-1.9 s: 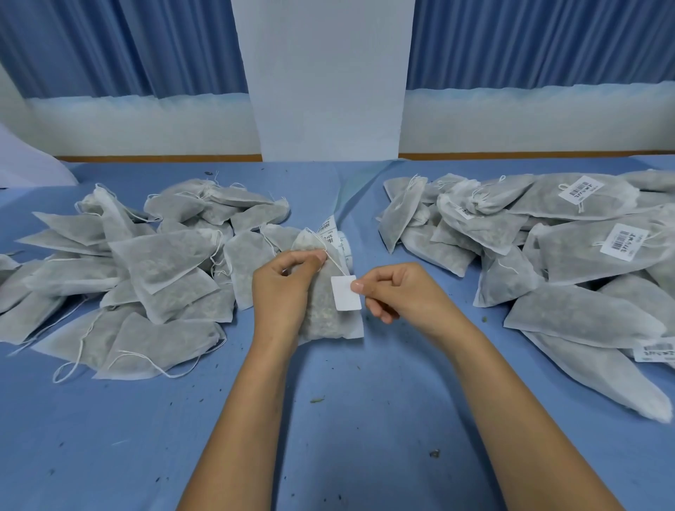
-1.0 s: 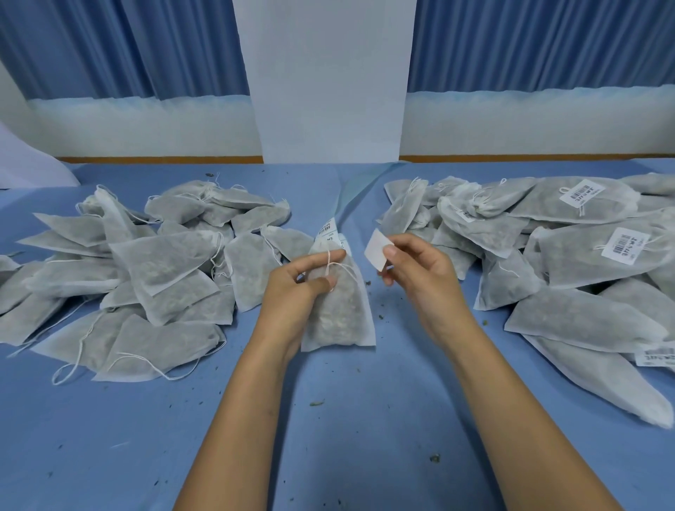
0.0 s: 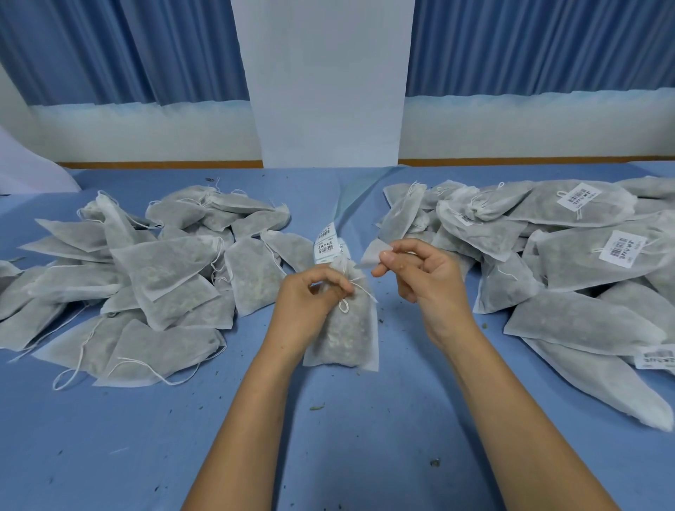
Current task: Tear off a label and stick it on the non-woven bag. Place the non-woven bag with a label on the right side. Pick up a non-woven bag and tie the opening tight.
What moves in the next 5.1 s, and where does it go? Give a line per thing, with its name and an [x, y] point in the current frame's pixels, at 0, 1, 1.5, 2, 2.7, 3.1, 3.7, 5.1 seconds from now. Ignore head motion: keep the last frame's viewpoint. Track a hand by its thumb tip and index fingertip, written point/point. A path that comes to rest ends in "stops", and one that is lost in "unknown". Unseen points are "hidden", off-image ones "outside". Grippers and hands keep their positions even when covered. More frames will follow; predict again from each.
white non-woven drawstring bag: [344, 320] [347, 315] [353, 318] [361, 317] [350, 310] [351, 309] [377, 316] outside
white barcode label: [376, 253] [362, 280] [350, 280] [359, 287] [351, 283] [356, 285] [373, 293] outside
white non-woven drawstring bag: [253, 274] [253, 274] [253, 274] [253, 274] [253, 274] [253, 274] [253, 274] [249, 259]
left hand: [348, 288]/[352, 289] [341, 270]/[355, 264] [362, 294]/[360, 253] [359, 279]/[365, 251] [332, 278]/[351, 246] [353, 279]/[352, 246] [373, 273]/[375, 267] [294, 287]/[271, 265]
right hand: [381, 251]/[387, 250] [375, 274]/[375, 271] [359, 276]/[367, 270] [360, 283]/[373, 273] [356, 280]/[367, 269] [356, 282]/[375, 271] [373, 295]/[376, 291] [357, 308]/[353, 309]

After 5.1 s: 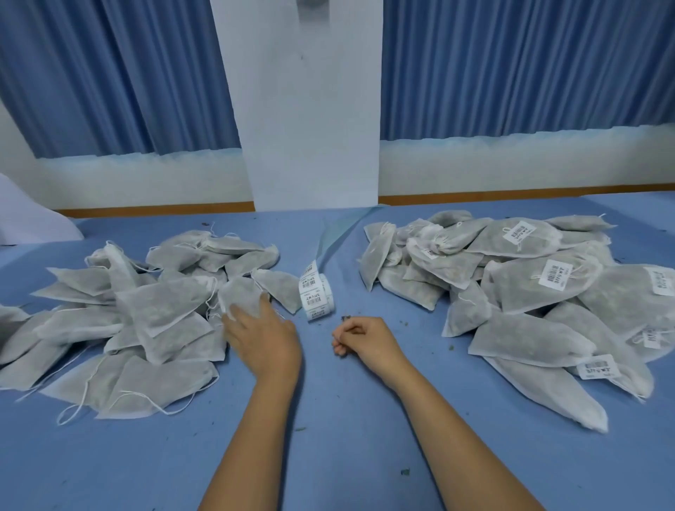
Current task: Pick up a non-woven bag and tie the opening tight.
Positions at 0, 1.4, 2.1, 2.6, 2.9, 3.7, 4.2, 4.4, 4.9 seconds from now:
white non-woven drawstring bag: [241, 296] [317, 318] [317, 331] [305, 343] [304, 355] [304, 350] [308, 351] [316, 369] [318, 369]
left hand: [281, 320]/[261, 301] [285, 317]/[306, 295] [343, 305]/[342, 315] [341, 314]/[340, 319] [320, 296]/[329, 290] [329, 305]/[333, 308] [329, 303]/[334, 310] [334, 306]/[340, 318] [335, 307]/[340, 316]
right hand: [338, 337]/[333, 338] [362, 292]/[354, 310] [362, 293]/[358, 311] [378, 291]/[373, 293] [347, 315]/[343, 322] [339, 311]/[338, 319] [340, 309]/[342, 315] [340, 313]/[343, 319] [344, 305]/[347, 305]

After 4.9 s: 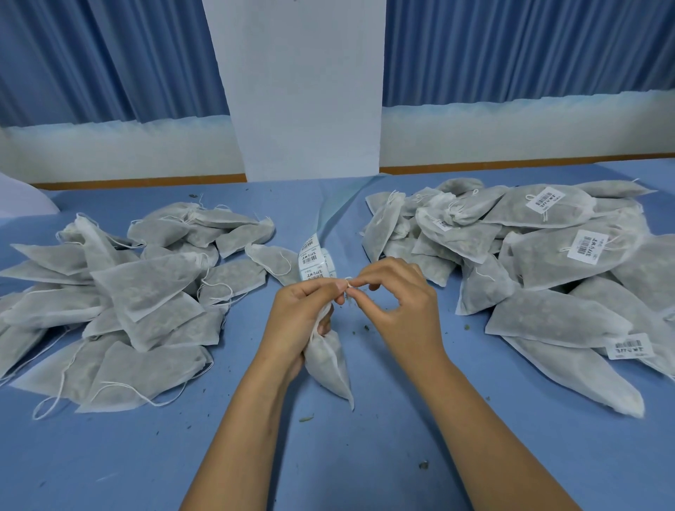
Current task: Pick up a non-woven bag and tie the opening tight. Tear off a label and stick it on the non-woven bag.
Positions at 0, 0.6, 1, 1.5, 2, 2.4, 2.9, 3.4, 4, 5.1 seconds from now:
roll of barcode labels: [315, 262] [315, 262] [315, 262] [315, 262] [305, 267] [299, 272] [301, 265] [307, 258] [317, 258] [317, 258]
white non-woven drawstring bag: [328, 361] [331, 371] [324, 317] [331, 296] [245, 276] [241, 269] [277, 264] [292, 275] [318, 325] [319, 322]
white barcode label: hidden hidden hidden hidden hidden hidden [309, 273] [311, 304] [332, 296] [347, 265]
left hand: [341, 285]/[348, 295] [356, 327]/[352, 328] [302, 277]/[303, 293] [314, 263]/[302, 256] [247, 268]/[249, 254] [262, 273]/[260, 260] [314, 280]/[310, 267] [312, 287]/[320, 283] [324, 287]/[328, 287] [332, 300]/[324, 290]
right hand: [352, 283]/[356, 283] [427, 251]/[419, 252] [336, 297]/[338, 301] [351, 288]/[351, 291] [307, 244]/[315, 245] [305, 251]/[316, 247] [323, 283]/[319, 283] [323, 297]/[315, 296] [334, 277]/[332, 279] [367, 271]/[368, 264]

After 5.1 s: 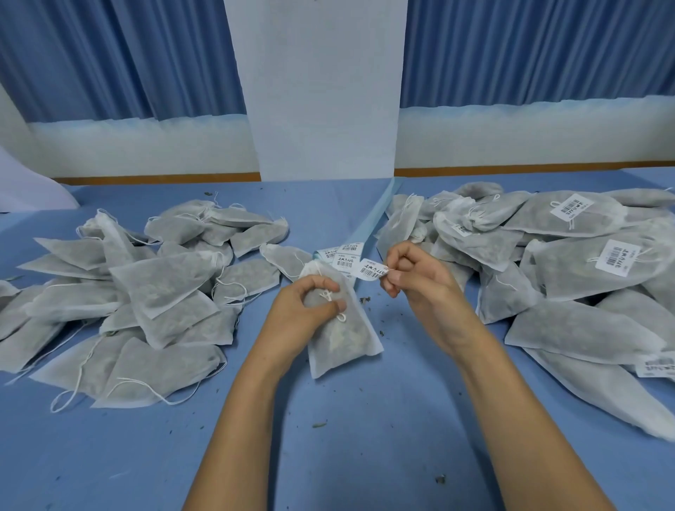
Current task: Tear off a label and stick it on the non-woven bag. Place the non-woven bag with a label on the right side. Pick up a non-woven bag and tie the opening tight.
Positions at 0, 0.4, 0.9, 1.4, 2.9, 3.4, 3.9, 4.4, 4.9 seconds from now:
white non-woven drawstring bag: [341, 329] [357, 345] [350, 345] [340, 330] [433, 249] stops
white barcode label: [370, 271] [346, 310] [353, 311] [341, 306] [434, 247] stops
white non-woven drawstring bag: [247, 279] [247, 279] [247, 279] [247, 279] [247, 279] [249, 284] [322, 308] [332, 338] [321, 325]
left hand: [349, 304]/[340, 293] [363, 336]/[364, 293] [360, 309]/[364, 287] [337, 289]/[347, 268] [268, 307]/[261, 286] [293, 305]/[308, 302] [337, 280]/[337, 267] [361, 300]/[366, 308] [336, 284]/[337, 253]
right hand: [386, 276]/[388, 269] [363, 308]/[363, 302] [363, 310]/[364, 303] [342, 303]/[350, 299] [413, 271]/[405, 265] [402, 276]/[394, 271] [344, 305]/[342, 302] [402, 259]/[398, 259] [370, 287]/[366, 286]

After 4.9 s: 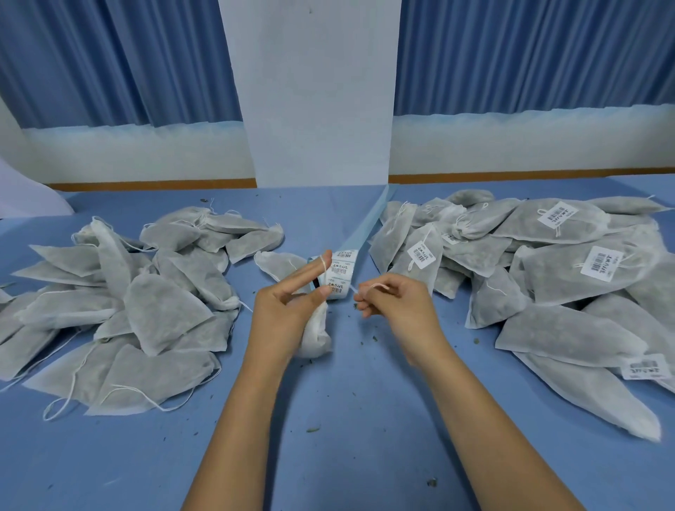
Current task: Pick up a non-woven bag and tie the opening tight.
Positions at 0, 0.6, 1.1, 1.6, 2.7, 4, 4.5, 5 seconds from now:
roll of barcode labels: [337, 273] [337, 273] [337, 273] [337, 273] [337, 273] [337, 273] [328, 279] [328, 292]
white non-woven drawstring bag: [314, 331] [323, 344] [314, 339] [319, 343] [313, 374] [310, 300] [293, 284] [315, 280]
left hand: [329, 290]/[331, 259] [349, 296]/[354, 301] [328, 285]/[334, 286] [333, 293]/[344, 297] [340, 304]/[354, 316] [305, 287]/[315, 270] [294, 293]/[303, 266] [331, 300]/[333, 288]
right hand: [362, 293]/[359, 291] [366, 285]/[363, 284] [361, 293]/[353, 296] [344, 294]/[346, 302] [406, 265]/[399, 277] [341, 287]/[337, 273] [340, 293]/[340, 282] [340, 298]/[339, 296]

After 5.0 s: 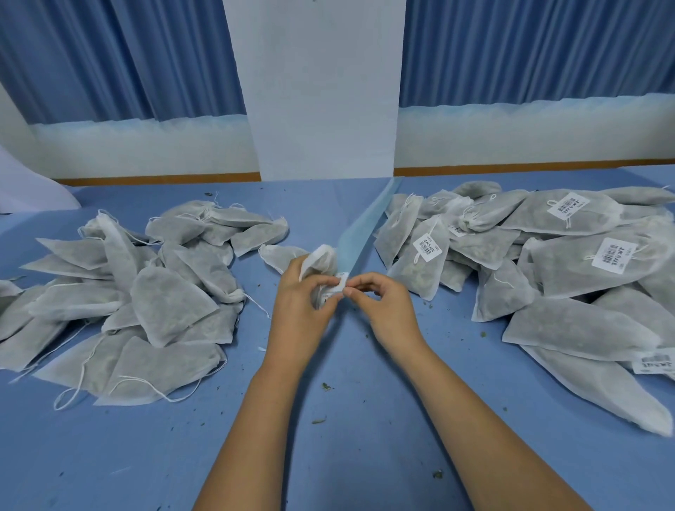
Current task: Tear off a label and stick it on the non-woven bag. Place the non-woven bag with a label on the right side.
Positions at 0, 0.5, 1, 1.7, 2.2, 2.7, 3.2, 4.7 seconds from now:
roll of barcode labels: [333, 284] [334, 263] [340, 261] stops
white non-woven drawstring bag: [320, 272] [327, 280] [327, 306] [340, 306] [354, 324] [350, 320] [401, 307] [511, 187]
white barcode label: [336, 286] [337, 303] [330, 277] [386, 277] [346, 292] [349, 295] [405, 297] hidden
left hand: [337, 292]/[338, 280] [336, 290]/[345, 286] [314, 268]/[324, 268] [334, 281]/[347, 272] [367, 313]/[363, 270] [354, 294]/[361, 266] [402, 282]/[360, 253] [290, 276]/[294, 283]
right hand: [346, 291]/[345, 289] [340, 297]/[341, 291] [361, 267]/[357, 267] [394, 267]/[393, 266] [361, 293]/[358, 291] [363, 286]/[376, 287] [410, 291]/[418, 284] [348, 325]/[343, 328]

